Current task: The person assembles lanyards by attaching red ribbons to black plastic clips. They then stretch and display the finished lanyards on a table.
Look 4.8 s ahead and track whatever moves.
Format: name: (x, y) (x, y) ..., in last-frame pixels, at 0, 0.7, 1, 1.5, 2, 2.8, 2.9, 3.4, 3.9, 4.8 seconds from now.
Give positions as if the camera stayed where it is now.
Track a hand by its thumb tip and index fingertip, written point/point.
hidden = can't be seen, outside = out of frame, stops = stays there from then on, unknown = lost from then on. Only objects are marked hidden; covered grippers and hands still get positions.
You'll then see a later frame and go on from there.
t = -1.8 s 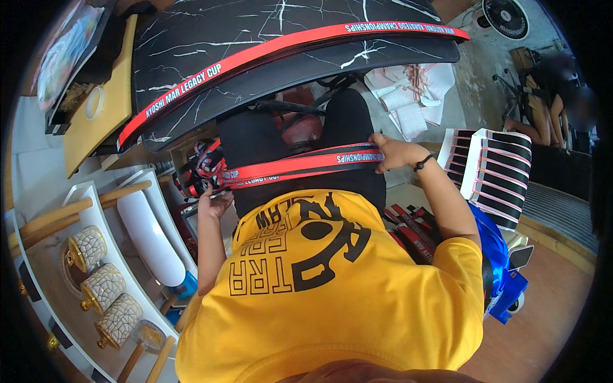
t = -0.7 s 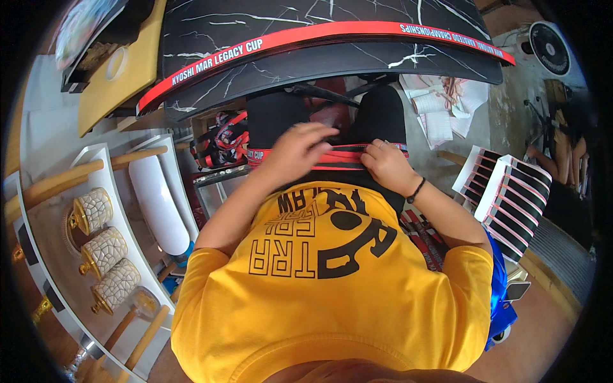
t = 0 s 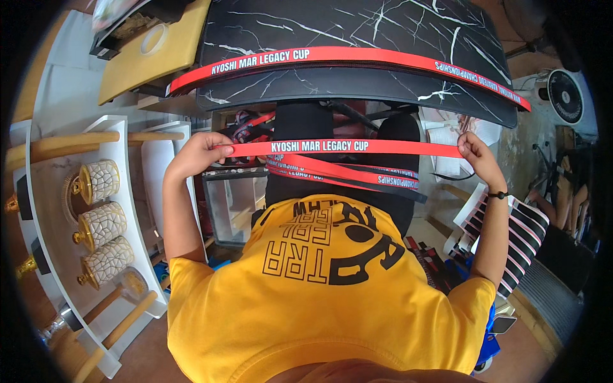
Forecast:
red printed lanyard ribbon: (407, 147) (407, 136) (373, 131) (379, 85) (382, 90) (382, 52) (386, 45) (378, 51) (369, 56) (371, 56)
left hand: (230, 151)/(231, 152) (217, 133)/(218, 133) (175, 126)/(177, 127) (127, 108)/(133, 106) (128, 108)/(128, 108) (159, 83)/(160, 83) (159, 78)/(160, 78) (168, 82)/(167, 82) (164, 91)/(162, 89) (159, 92)/(158, 91)
right hand: (458, 148)/(460, 148) (460, 142)/(462, 141) (474, 165)/(478, 160) (542, 148)/(543, 149) (542, 140)/(541, 135) (561, 120)/(560, 118) (563, 113)/(562, 112) (547, 102)/(548, 101) (535, 99)/(535, 100) (524, 103)/(525, 102)

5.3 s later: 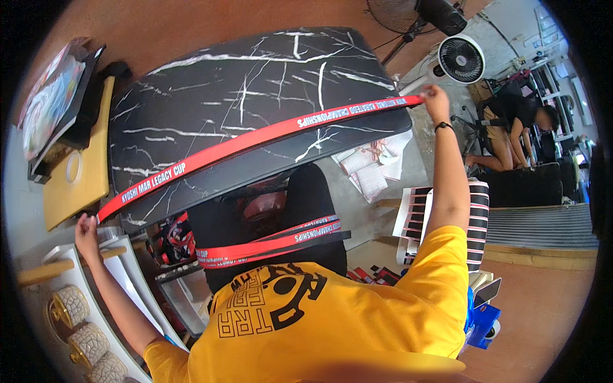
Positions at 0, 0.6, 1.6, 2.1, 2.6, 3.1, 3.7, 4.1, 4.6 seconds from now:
red printed lanyard ribbon: (241, 142) (226, 157) (226, 157) (226, 157) (226, 157) (226, 157) hidden hidden hidden
red printed lanyard ribbon: hidden (269, 245) (296, 202) (292, 196) (238, 165) (243, 131) (243, 137) (241, 142) (240, 143)
left hand: (90, 217)/(85, 213) (252, 252)/(252, 240) (154, 260)/(154, 261) (138, 249)/(139, 249) (82, 226)/(82, 217) (92, 212)/(84, 207) stops
right hand: (421, 93)/(424, 87) (290, 245)/(282, 235) (353, 177)/(353, 178) (353, 173)/(354, 174) (439, 110)/(442, 113) (424, 73)/(429, 80) (407, 85)/(414, 90) (403, 91)/(408, 95) (402, 96)/(411, 98)

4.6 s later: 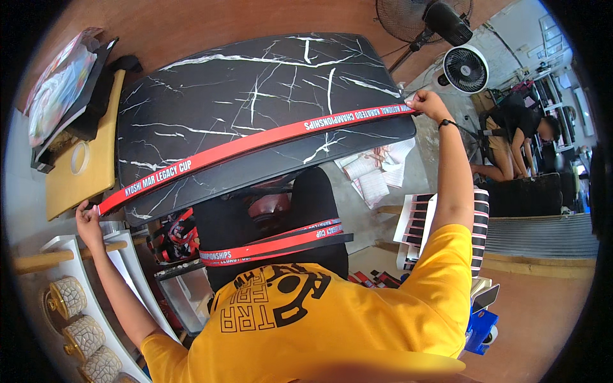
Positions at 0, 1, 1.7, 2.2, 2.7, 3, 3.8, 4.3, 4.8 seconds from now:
red printed lanyard ribbon: (249, 143) (250, 142) (230, 162) stops
red printed lanyard ribbon: hidden hidden (270, 247) (275, 244) (307, 204) (311, 201) (248, 185) (354, 198) (297, 188)
left hand: (94, 206)/(88, 202) (92, 203)/(86, 200) (253, 257)/(252, 245) (265, 256)/(263, 240) (189, 258)/(189, 249) (177, 254)/(181, 249) (291, 255)/(283, 240) (166, 277)/(170, 277) (123, 249)/(125, 249)
right hand: (407, 104)/(416, 106) (419, 101)/(425, 97) (291, 247)/(288, 237) (293, 241)/(295, 234) (341, 190)/(344, 187) (345, 187)/(349, 185) (261, 220)/(248, 203) (457, 144)/(463, 116) (468, 121)/(472, 109)

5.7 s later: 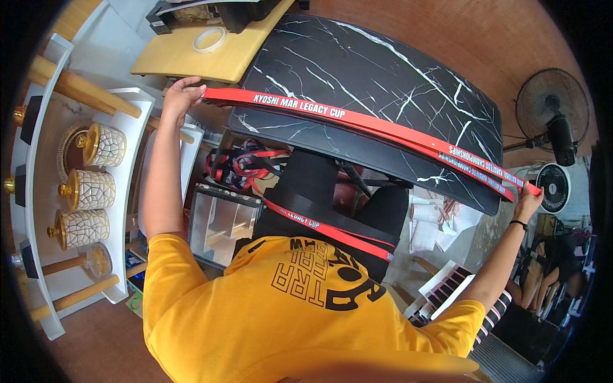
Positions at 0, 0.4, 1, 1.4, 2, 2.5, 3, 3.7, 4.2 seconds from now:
red printed lanyard ribbon: hidden hidden hidden hidden hidden (343, 222) (361, 216) (418, 202) (392, 202)
left hand: (204, 87)/(199, 79) (207, 87)/(201, 81) (200, 89)/(197, 81) (196, 89)/(193, 81) (191, 84)/(183, 74) (332, 214)/(343, 198) (318, 205)/(327, 197) (271, 180)/(278, 147) (334, 250)/(343, 225)
right hand: (527, 181)/(540, 185) (518, 181)/(532, 183) (512, 185)/(527, 187) (508, 186)/(525, 188) (523, 199)/(533, 207) (354, 235)/(355, 220) (379, 232)/(384, 225) (427, 207)/(430, 205) (396, 214)/(388, 205)

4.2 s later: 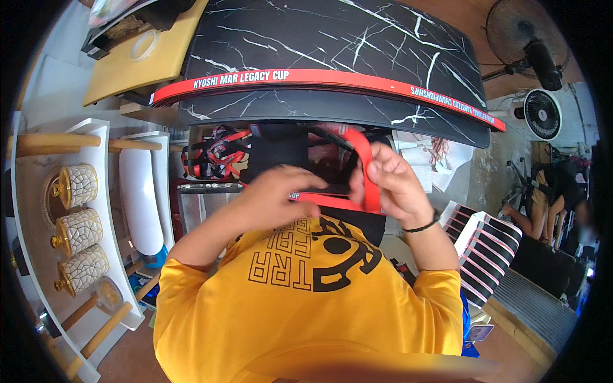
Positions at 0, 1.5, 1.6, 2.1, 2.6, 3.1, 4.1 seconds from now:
red printed lanyard ribbon: (364, 153) (371, 77) (370, 76) (358, 75) (356, 79) (355, 80) (347, 83)
left hand: (315, 219)/(319, 190) (143, 93)/(141, 85) (144, 93)/(141, 85) (153, 92)/(145, 86) (153, 94)/(144, 87) (151, 98)/(143, 89) (145, 101)/(138, 91)
right hand: (371, 166)/(360, 158) (529, 116)/(527, 109) (528, 114)/(526, 108) (509, 108)/(508, 105) (500, 108)/(500, 105) (496, 111)/(496, 107) (500, 122)/(504, 124)

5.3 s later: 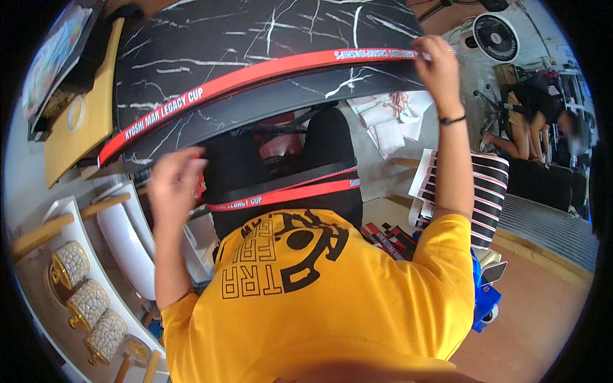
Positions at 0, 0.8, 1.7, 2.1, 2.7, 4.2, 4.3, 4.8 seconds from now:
red printed lanyard ribbon: hidden (296, 180) (264, 153) (318, 120) (309, 106) (265, 72) stops
left hand: (194, 166)/(191, 157) (282, 185)/(278, 180) (198, 191)/(205, 161) (149, 194)/(151, 167) (115, 182)/(117, 185) (102, 157)/(96, 151) stops
right hand: (419, 60)/(413, 48) (312, 175)/(312, 170) (352, 125)/(347, 121) (403, 100)/(399, 100) (424, 86)/(423, 87) (426, 50)/(439, 51) (433, 51)/(445, 53) (445, 55)/(450, 54)

